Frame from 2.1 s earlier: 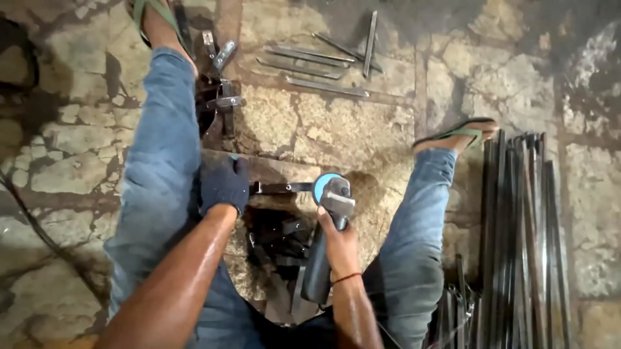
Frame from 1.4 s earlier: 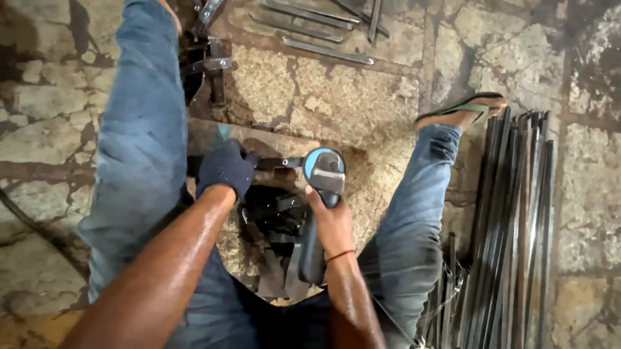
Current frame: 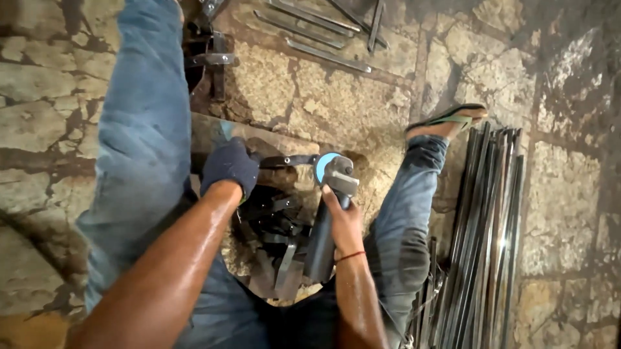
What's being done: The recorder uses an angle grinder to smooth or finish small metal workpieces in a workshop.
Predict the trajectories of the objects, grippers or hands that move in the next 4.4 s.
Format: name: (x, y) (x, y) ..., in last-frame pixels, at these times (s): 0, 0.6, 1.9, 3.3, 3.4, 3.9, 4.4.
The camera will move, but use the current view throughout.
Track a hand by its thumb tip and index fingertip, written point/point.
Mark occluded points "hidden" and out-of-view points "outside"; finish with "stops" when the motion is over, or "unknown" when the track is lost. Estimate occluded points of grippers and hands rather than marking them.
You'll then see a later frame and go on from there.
angle grinder with blue disc: (330, 208) (329, 206) (361, 207) (315, 201) (314, 200) (321, 205) (335, 211)
bent metal strip bracket: (278, 162) (279, 163) hidden (318, 158) (321, 159) (320, 157) (279, 151)
left hand: (258, 155)/(242, 151) (262, 157)/(245, 154) (289, 157)/(289, 156) (321, 165)/(311, 161) (324, 169)/(314, 163) (312, 160)/(296, 163) (266, 137)/(264, 132)
right hand: (326, 190)/(326, 193) (325, 191)/(322, 196) (378, 191)/(368, 187) (302, 199)/(323, 196) (300, 199)/(323, 198) (307, 198)/(327, 202) (332, 193)/(333, 196)

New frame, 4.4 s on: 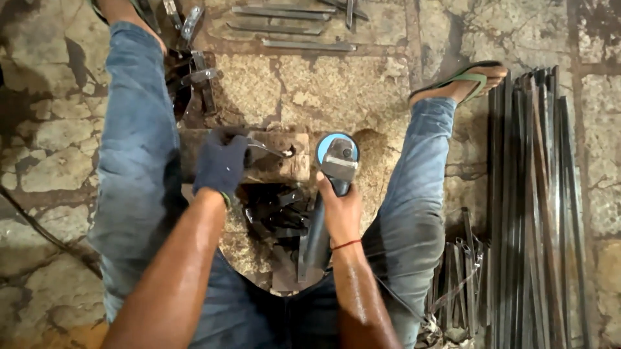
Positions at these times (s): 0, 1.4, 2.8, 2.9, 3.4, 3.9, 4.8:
angle grinder with blue disc: (330, 194) (317, 194) (334, 188) (335, 188) (340, 185) (329, 183) (320, 181)
left hand: (244, 136)/(243, 131) (241, 142)/(230, 145) (245, 128)/(234, 125) (262, 120)/(264, 111) (255, 124)/(253, 124) (245, 136)/(232, 136) (236, 132)/(236, 132)
right hand: (321, 176)/(327, 179) (307, 179)/(312, 180) (326, 171)/(328, 174) (330, 169)/(332, 171) (336, 168)/(338, 170) (318, 169)/(327, 173) (309, 169)/(316, 171)

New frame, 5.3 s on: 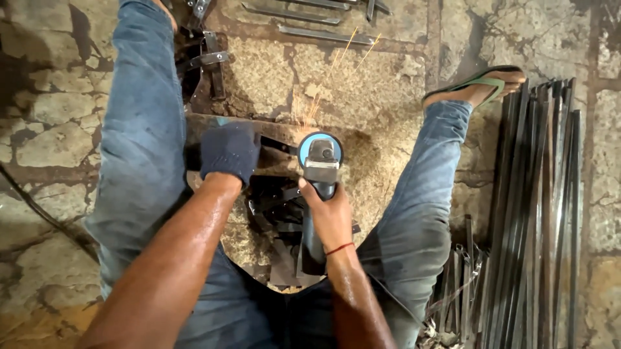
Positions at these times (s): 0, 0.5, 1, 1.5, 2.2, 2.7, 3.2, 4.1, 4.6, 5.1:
angle grinder with blue disc: (318, 192) (301, 188) (337, 196) (337, 194) (337, 195) (335, 194) (342, 195) (348, 191) stops
bent metal strip bracket: (274, 144) (269, 140) (283, 140) (282, 144) (281, 143) (285, 143) (285, 141) (236, 87) (237, 80) (228, 81)
left hand: (259, 133)/(249, 136) (265, 131)/(253, 134) (269, 130)/(254, 127) (246, 135)/(248, 134) (246, 115)/(239, 121) (234, 103)/(226, 114) (249, 116)/(235, 128) (229, 97)/(244, 101) (229, 82)/(255, 86) (211, 67)/(265, 73)
right hand: (303, 183)/(318, 183) (283, 184)/(307, 181) (331, 179)/(335, 179) (328, 178)/(332, 182) (330, 179)/(334, 180) (328, 179)/(333, 177) (338, 177)/(340, 181) (360, 165)/(350, 169) (355, 169)/(349, 173) (355, 170)/(347, 175)

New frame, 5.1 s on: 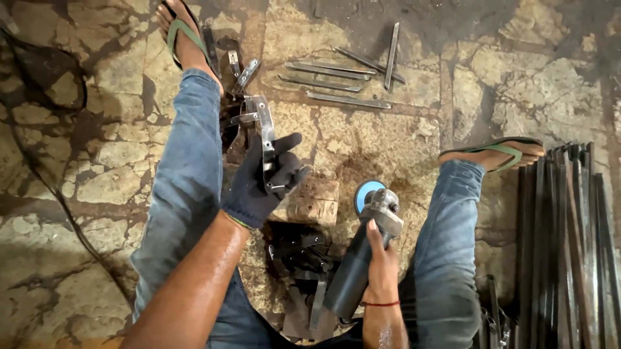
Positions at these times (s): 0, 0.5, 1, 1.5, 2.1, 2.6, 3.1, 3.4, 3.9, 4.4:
bent metal strip bracket: (268, 145) (279, 148) (283, 142) (280, 151) (236, 110) hidden hidden hidden hidden hidden
bent metal strip bracket: hidden hidden hidden hidden hidden hidden hidden hidden (317, 241) (312, 208)
left hand: (256, 135)/(297, 140) (277, 150)/(290, 144) (268, 145)/(292, 137) (277, 150)/(291, 147) (274, 157)/(264, 162) (293, 158)/(294, 147) (194, 49)/(199, 47) (252, 112)/(259, 112) (314, 234)/(307, 232) (297, 195)/(299, 197)

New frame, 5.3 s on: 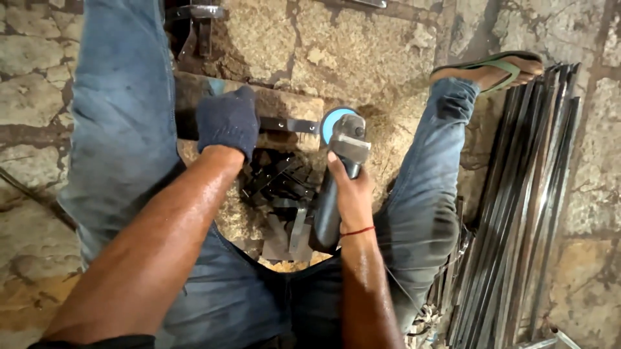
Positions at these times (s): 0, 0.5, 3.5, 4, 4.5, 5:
angle grinder with blue disc: (339, 173) (334, 171) hidden (332, 185) (307, 180) (292, 180)
bent metal strip bracket: (277, 124) (280, 123) (312, 98) (276, 132) (253, 132) (245, 132)
left hand: (246, 103)/(245, 104) (270, 115)/(246, 104) (266, 67)/(265, 69) (259, 118)/(238, 110) (240, 123)/(223, 113) (237, 115)/(224, 111)

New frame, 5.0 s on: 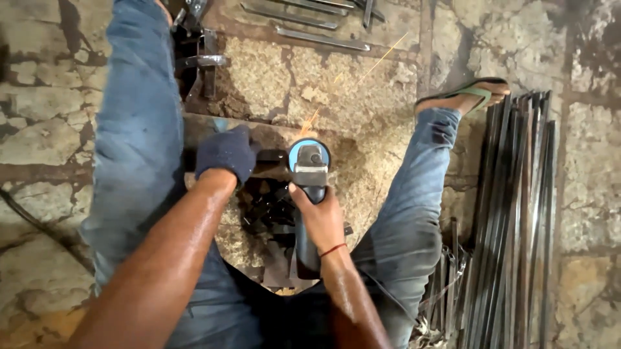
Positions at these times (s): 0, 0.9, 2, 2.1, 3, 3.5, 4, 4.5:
angle grinder with blue disc: (309, 199) (295, 195) (331, 200) (336, 203) (344, 206) (335, 211) (321, 213) (321, 212)
bent metal strip bracket: (266, 156) (269, 158) (281, 149) (281, 143) (277, 147) (271, 156) stops
left hand: (259, 141)/(248, 137) (255, 139)/(250, 138) (261, 139)/(248, 131) (263, 139)/(249, 129) (252, 136)/(251, 134) (253, 138)/(252, 137) (250, 142)/(252, 130) (251, 142)/(259, 124)
right hand: (293, 187)/(312, 186) (277, 185)/(303, 187) (324, 181)/(329, 184) (334, 183)/(333, 188) (348, 186)/(338, 195) (341, 191)/(330, 201) (331, 194)/(316, 196) (334, 189)/(317, 191)

